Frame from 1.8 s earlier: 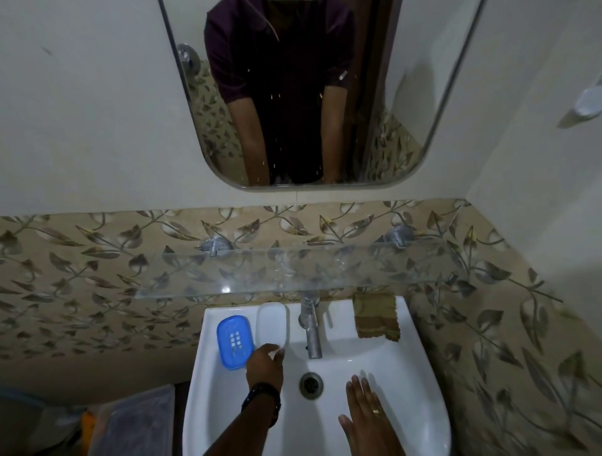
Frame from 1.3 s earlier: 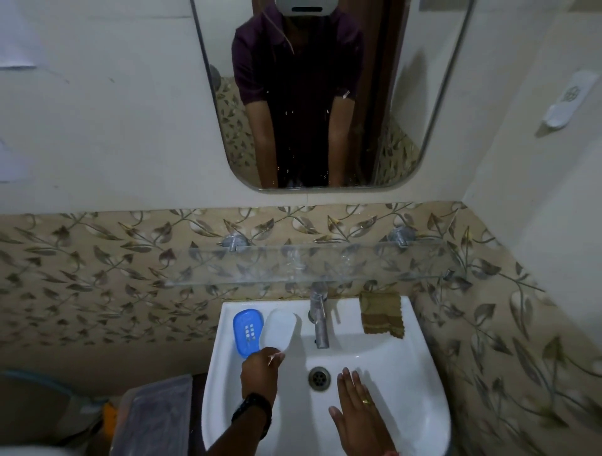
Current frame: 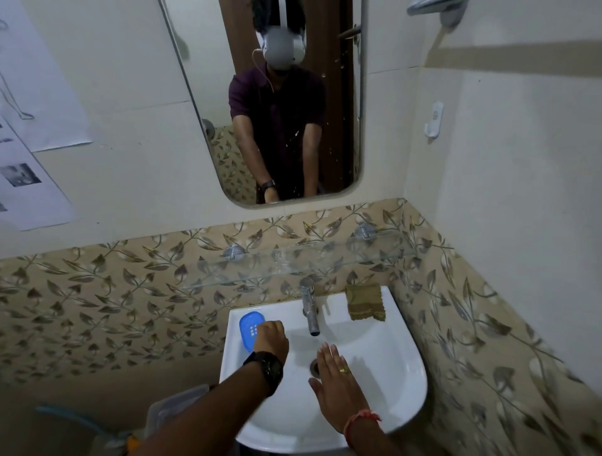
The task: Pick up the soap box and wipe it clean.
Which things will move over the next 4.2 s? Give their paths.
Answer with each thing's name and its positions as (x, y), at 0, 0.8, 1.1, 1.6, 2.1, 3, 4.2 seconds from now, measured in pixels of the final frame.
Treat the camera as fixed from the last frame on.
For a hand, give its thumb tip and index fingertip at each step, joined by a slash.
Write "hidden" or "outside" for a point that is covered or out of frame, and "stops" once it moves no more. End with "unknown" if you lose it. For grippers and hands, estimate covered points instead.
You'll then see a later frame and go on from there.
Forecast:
white soap box: (271, 348) (269, 356) (268, 357) (268, 360) (293, 338) (291, 302) (292, 289)
olive-brown cloth: (365, 302) (365, 302) (363, 296) (361, 299) (335, 326) (294, 321) (306, 273)
left hand: (275, 337)/(274, 327) (280, 368)/(263, 362) unknown
right hand: (311, 375)/(321, 345) (349, 313)/(357, 295) (347, 304)/(362, 294) (360, 304)/(360, 300) (330, 321)/(335, 313) (283, 320)/(288, 330) (288, 273)/(281, 269)

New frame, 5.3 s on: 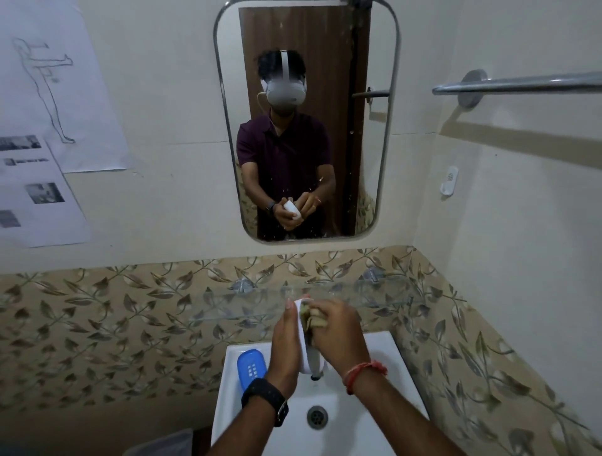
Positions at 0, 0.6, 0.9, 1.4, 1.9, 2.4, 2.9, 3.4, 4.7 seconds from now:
white soap box: (303, 337) (294, 334) (299, 344) (287, 346) (281, 327) (275, 329) (269, 331) (292, 317) (298, 337)
olive-brown cloth: (312, 322) (302, 332) (307, 321) (320, 309) (287, 361) (277, 365) (290, 351) (326, 335) (323, 327)
left hand: (292, 299)/(315, 299) (278, 300)/(304, 306) (284, 306)/(313, 310) (279, 310)/(285, 307) (271, 316)/(286, 313) (276, 325)/(280, 333) (259, 313)/(277, 323) (261, 313)/(283, 303) (289, 342)/(301, 343)
right hand: (314, 316)/(305, 306) (297, 334)/(288, 338) (307, 318)/(301, 309) (322, 308)/(315, 305) (300, 372)/(288, 334) (289, 368)/(281, 336) (308, 363)/(294, 329) (319, 332)/(321, 316) (322, 338)/(320, 310)

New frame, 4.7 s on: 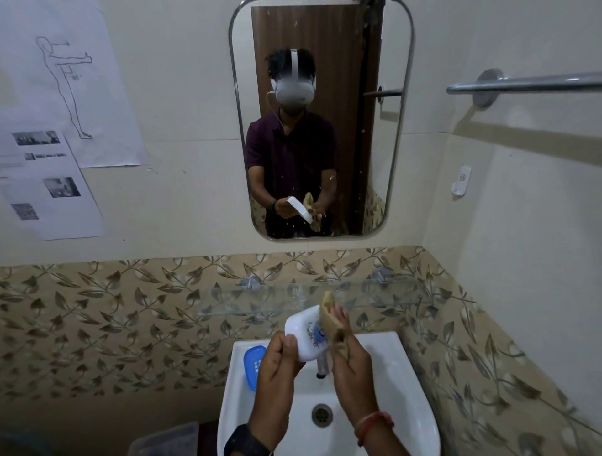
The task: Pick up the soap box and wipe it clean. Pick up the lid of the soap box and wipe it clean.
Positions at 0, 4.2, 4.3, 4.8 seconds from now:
white soap box: (307, 333) (292, 344) stops
blue slotted soap box lid: (255, 367) (278, 369) (273, 371) (266, 370)
olive-brown cloth: (331, 324) (277, 379) (272, 392) (283, 374)
left hand: (298, 338)/(310, 339) (261, 345)/(284, 340) (252, 346)/(282, 341) (250, 342)/(282, 338)
right hand: (331, 335)/(329, 307) (268, 396)/(265, 372) (274, 406)/(265, 375) (295, 392)/(275, 361)

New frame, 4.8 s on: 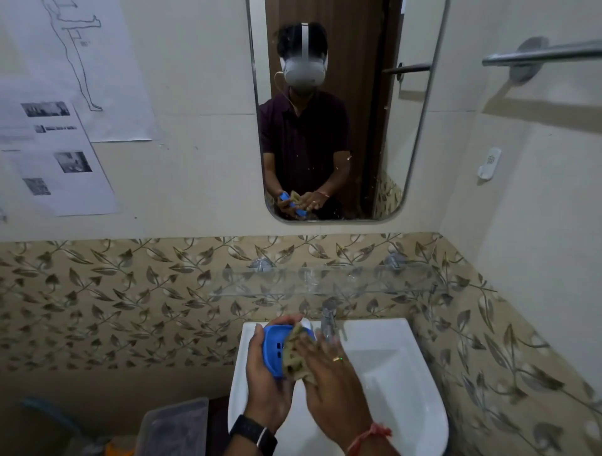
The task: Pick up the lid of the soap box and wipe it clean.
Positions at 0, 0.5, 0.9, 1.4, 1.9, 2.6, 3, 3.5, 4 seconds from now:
blue slotted soap box lid: (283, 351) (287, 345) (297, 347) (293, 354) (283, 345) (285, 348) (288, 348) (289, 358) (286, 359)
olive-brown cloth: (296, 355) (304, 348) (289, 370) (316, 369) (296, 366) (309, 357) (291, 372) (290, 389) (292, 355)
left hand: (264, 323)/(296, 320) (269, 321)/(299, 315) (276, 325)/(303, 323) (277, 326)/(305, 329) (260, 320)/(290, 320) (259, 322)/(291, 317) (264, 324)/(292, 316) (269, 336)/(299, 327) (274, 332)/(301, 322)
right hand: (309, 374)/(289, 343) (319, 372)/(300, 337) (297, 375)/(271, 356) (321, 378)/(309, 363) (316, 372)/(295, 362) (320, 361)/(311, 359) (302, 384)/(279, 370) (302, 376)/(276, 378) (305, 357)/(281, 337)

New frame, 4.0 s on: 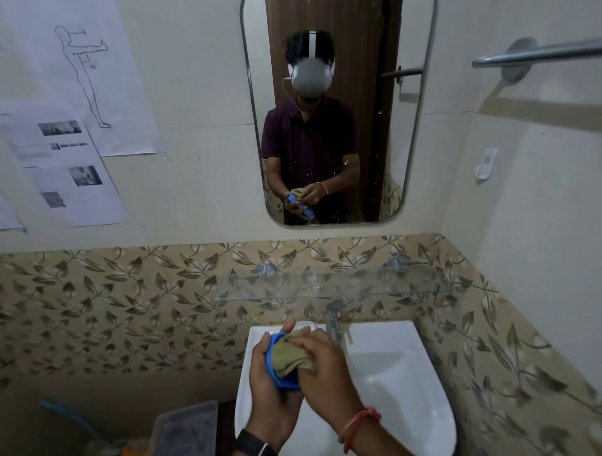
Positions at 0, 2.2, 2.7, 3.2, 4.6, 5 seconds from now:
blue slotted soap box lid: (285, 361) hidden hidden hidden (316, 333) (318, 337)
olive-brown cloth: (290, 356) hidden hidden hidden (348, 328) (350, 313)

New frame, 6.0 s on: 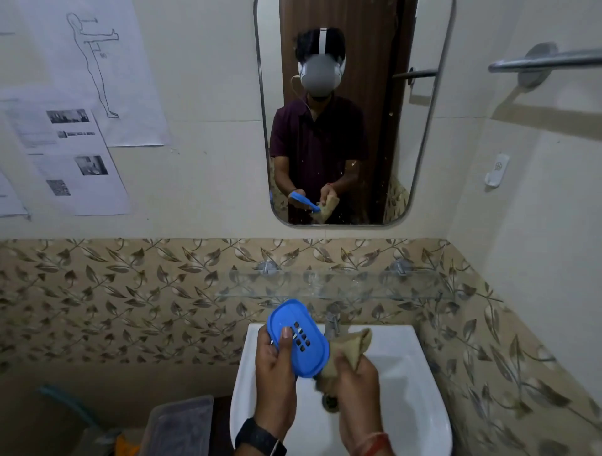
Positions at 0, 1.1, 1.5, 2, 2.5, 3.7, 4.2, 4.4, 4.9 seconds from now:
blue slotted soap box lid: (298, 338) (298, 333) (307, 338) (307, 362) (319, 366) (289, 377) (288, 390) (290, 396) (281, 392)
olive-brown cloth: (344, 357) (294, 377) (287, 363) (294, 342) (314, 334) (293, 387) (301, 379) (286, 392) (370, 377)
left hand: (286, 326)/(287, 315) (277, 331)/(294, 327) (281, 338)/(298, 328) (299, 351)/(312, 339) (300, 336)/(316, 337) (267, 329)/(310, 342) (271, 338)/(301, 355) (277, 342)/(306, 360) (262, 337)/(292, 357)
right hand: (332, 357)/(325, 353) (300, 378)/(292, 341) (295, 368)/(285, 335) (318, 357)/(298, 322) (342, 346)/(319, 317) (311, 385)/(279, 366) (314, 382)/(298, 366) (289, 394)/(276, 376) (367, 373)/(362, 377)

